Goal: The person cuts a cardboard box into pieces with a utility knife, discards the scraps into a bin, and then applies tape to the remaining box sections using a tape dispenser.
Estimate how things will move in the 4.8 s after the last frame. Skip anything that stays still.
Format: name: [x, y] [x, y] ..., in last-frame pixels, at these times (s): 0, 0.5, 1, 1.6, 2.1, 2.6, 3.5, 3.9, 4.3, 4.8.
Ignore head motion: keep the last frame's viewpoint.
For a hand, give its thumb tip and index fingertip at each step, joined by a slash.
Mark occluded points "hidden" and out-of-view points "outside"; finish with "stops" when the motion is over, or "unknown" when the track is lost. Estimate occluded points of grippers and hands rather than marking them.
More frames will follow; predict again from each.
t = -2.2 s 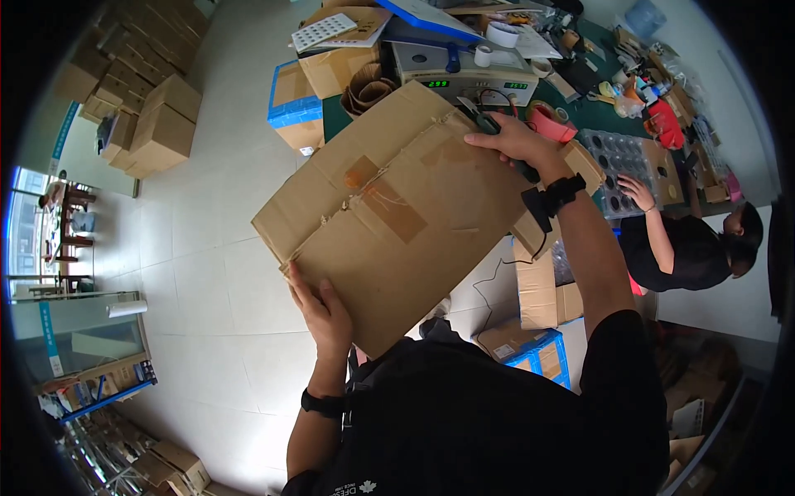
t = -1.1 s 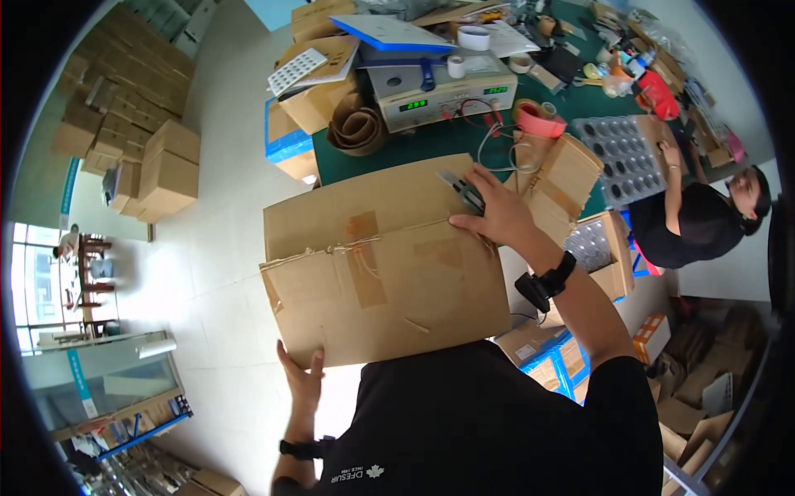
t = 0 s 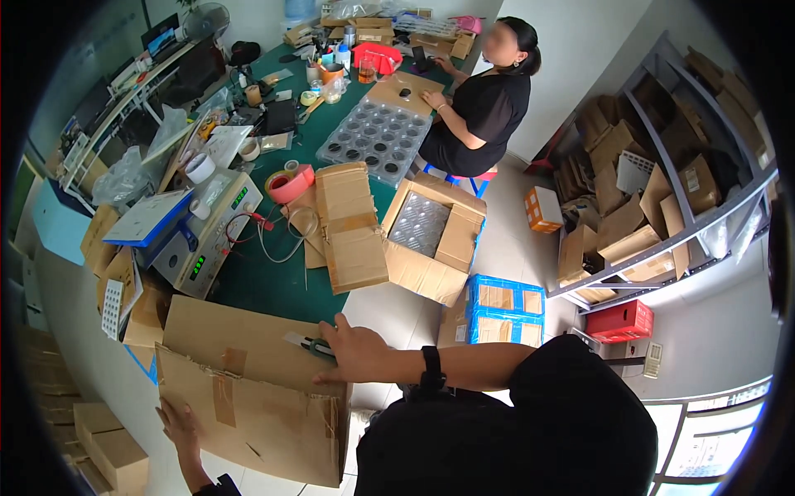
large brown cardboard box: [255, 391] [257, 390] [258, 388] [253, 380] [255, 379] [257, 371] [254, 386] [250, 385] [251, 385] [258, 385]
green and black utility knife: [319, 348] [327, 334] [290, 312] [305, 318] [315, 292] [316, 290] [303, 319] [295, 323] [286, 329] [298, 322]
left hand: [194, 408]/[160, 401] [256, 416]/[193, 382] [248, 421]/[191, 384] [253, 408]/[197, 375] [261, 392]/[199, 361] [262, 393]/[199, 363] [255, 412]/[195, 377] [252, 413]/[192, 378] [251, 414]/[191, 378] [258, 405]/[197, 376]
right hand: [321, 383]/[326, 329] [320, 362]/[337, 322] [290, 330]/[307, 311] [308, 339]/[310, 319] [316, 310]/[313, 299] [315, 314]/[313, 301] [304, 335]/[306, 323] [298, 342]/[305, 325] [291, 352]/[300, 328] [295, 347]/[306, 320]

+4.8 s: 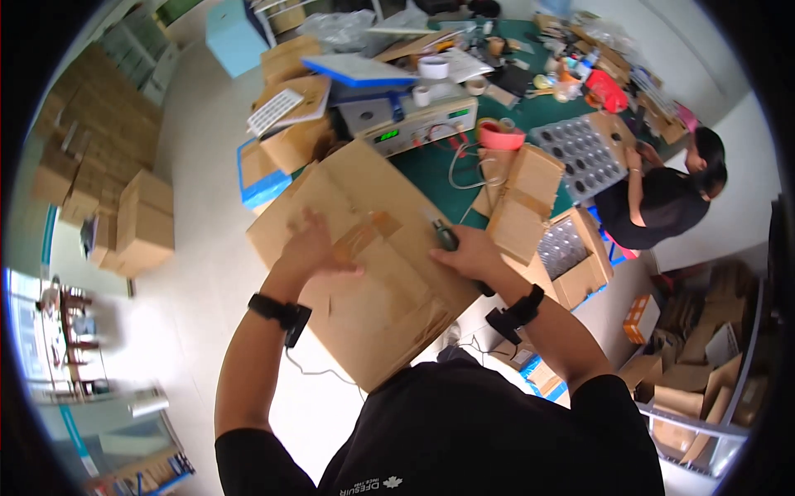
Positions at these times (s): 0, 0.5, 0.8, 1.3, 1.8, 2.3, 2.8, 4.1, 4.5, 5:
large brown cardboard box: [366, 260] [362, 264] [362, 263] [360, 263] [356, 266] [358, 272] [364, 267] [346, 272] [358, 265] [362, 264]
green and black utility knife: [446, 238] [445, 236] [433, 248] [425, 252] [424, 243] [420, 241] [404, 259] [419, 239] [385, 287] [389, 289]
right hand: [430, 254]/[451, 242] [428, 253]/[454, 242] [415, 265]/[444, 248] [409, 268]/[441, 252] [412, 257]/[437, 251] [409, 256]/[431, 253] [394, 288]/[416, 248] [434, 264]/[422, 229] [387, 301]/[384, 276] [388, 310]/[388, 286]

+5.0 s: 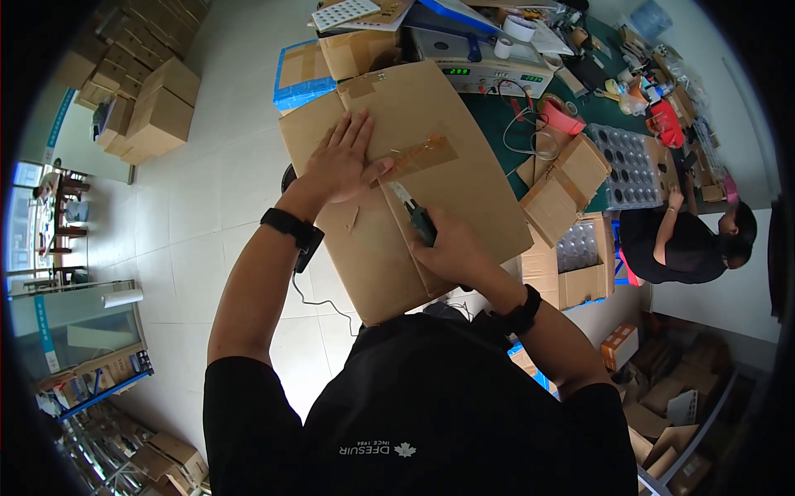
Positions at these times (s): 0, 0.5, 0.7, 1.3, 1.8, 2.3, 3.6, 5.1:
large brown cardboard box: [400, 188] [401, 191] [401, 193] [387, 209] [395, 216] [406, 213] [417, 187] [412, 188]
green and black utility knife: [421, 223] [451, 268] [463, 277] [496, 252] [497, 178] [513, 296] [492, 149] [444, 214]
left hand: [387, 159]/[368, 118] [377, 110]/[355, 82] [374, 98]/[355, 76] [306, 164]/[286, 143] [328, 229]/[305, 171] [356, 234]/[374, 160] [400, 191]/[470, 147] [423, 198]/[490, 140]
right hand: [414, 245]/[421, 220] [426, 287]/[454, 256] [428, 294]/[469, 271] [467, 253]/[504, 242] [477, 190]/[501, 169] [487, 294]/[502, 284] [474, 152]/[505, 154] [415, 245]/[451, 228]

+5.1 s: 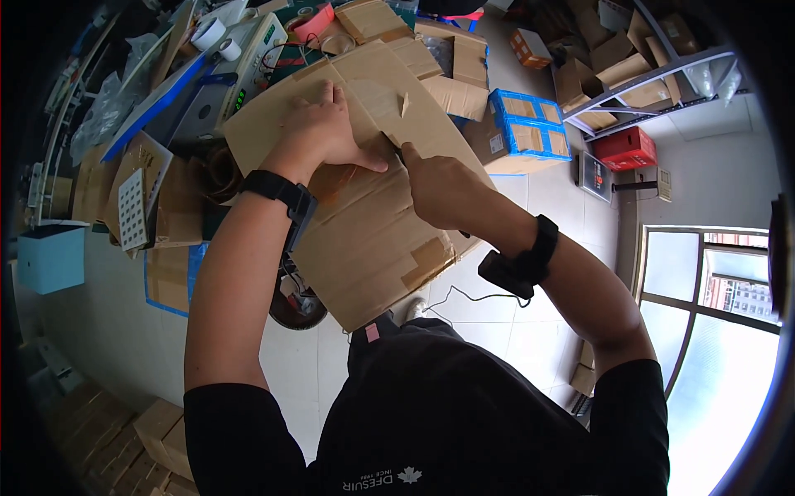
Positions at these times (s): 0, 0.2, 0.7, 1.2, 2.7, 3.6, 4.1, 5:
large brown cardboard box: [358, 180] [362, 182] [371, 180] [367, 181] hidden [372, 183] [398, 159] [390, 156]
green and black utility knife: [400, 153] [410, 173] [453, 254] [430, 191] [437, 216] [492, 236] [522, 203] [386, 33]
left hand: [374, 170]/[331, 87] [372, 169]/[329, 86] [365, 164]/[325, 84] [391, 202]/[354, 113] unknown
right hand: [424, 190]/[415, 150] [437, 213]/[427, 168] [474, 295]/[467, 246] [441, 217]/[441, 183] [462, 252]/[453, 217] [486, 267]/[500, 231] [509, 216]/[525, 177] [397, 40]/[379, 26]

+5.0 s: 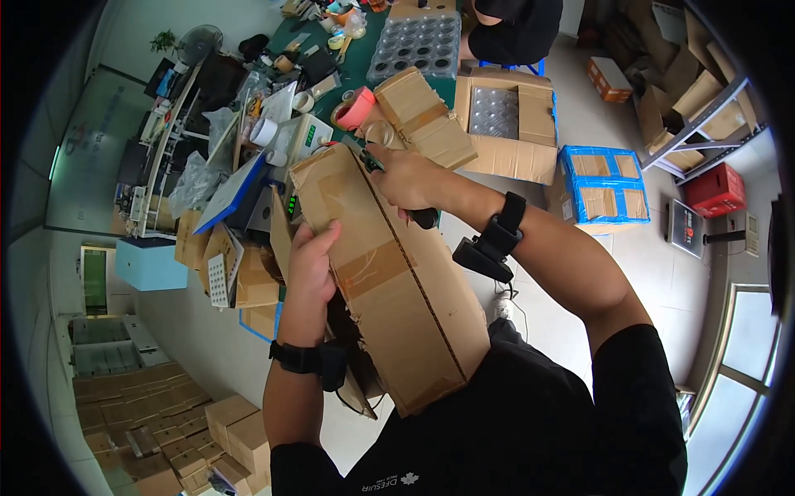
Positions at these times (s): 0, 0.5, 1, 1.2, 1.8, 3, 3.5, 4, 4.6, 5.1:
green and black utility knife: [373, 162] [357, 159] [363, 171] [363, 155] [400, 208] [477, 375] [600, 384] [591, 419] [589, 443] [568, 378]
taped cardboard strip: hidden hidden hidden hidden hidden hidden [248, 382] [377, 419] [359, 381] [361, 397]
left hand: [334, 222]/[335, 208] [337, 216]/[331, 202] [333, 215]/[324, 195] [337, 214]/[329, 193] [330, 215]/[325, 196] [336, 234]/[330, 217] [191, 321]/[187, 297] [376, 399]/[377, 394] [360, 385]/[368, 384] [342, 387]/[338, 381]
right hand: [377, 175]/[372, 149] [374, 170]/[361, 156] [380, 182]/[369, 172] [376, 174]/[366, 172] [406, 218]/[398, 216] [495, 387]/[482, 372] [600, 389]/[595, 340] [590, 418]/[591, 389] [584, 443]/[588, 415] [542, 391]/[559, 361]

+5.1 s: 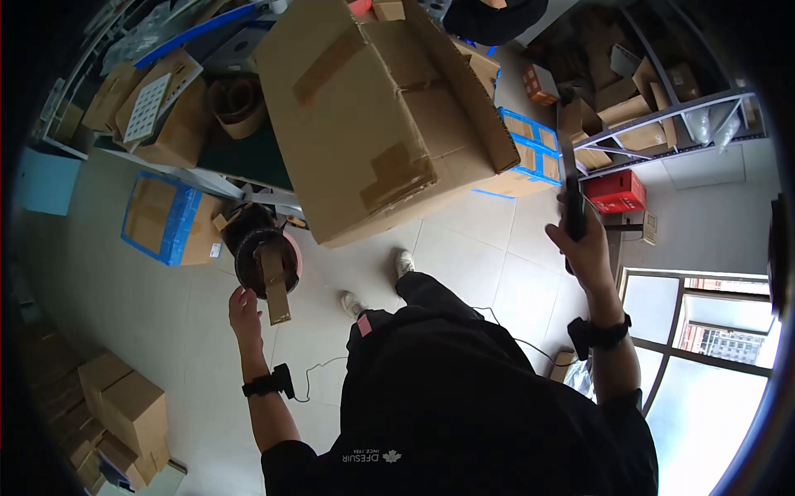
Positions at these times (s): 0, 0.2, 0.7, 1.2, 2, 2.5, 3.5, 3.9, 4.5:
large brown cardboard box: [385, 124] [384, 114] [373, 109] [380, 117] [352, 127] [355, 125] [347, 121] [362, 119] [344, 142]
green and black utility knife: [574, 211] [526, 149] [531, 155] [550, 157] [446, 145] [447, 145] [443, 143] [442, 132] [431, 126]
left hand: [254, 297]/[246, 291] [314, 262]/[291, 223] [348, 196]/[359, 166] [436, 209]/[422, 171] [390, 196]/[377, 183] [405, 196]/[385, 189] [414, 256]/[372, 180] outside [344, 122]/[319, 86]
right hand: [549, 230]/[560, 199] [508, 175]/[521, 141] [514, 168]/[517, 134] [524, 177]/[525, 139] [441, 170]/[424, 149] [439, 166]/[425, 144] [435, 159]/[418, 142] [433, 136]/[415, 126] [420, 137]/[414, 138]

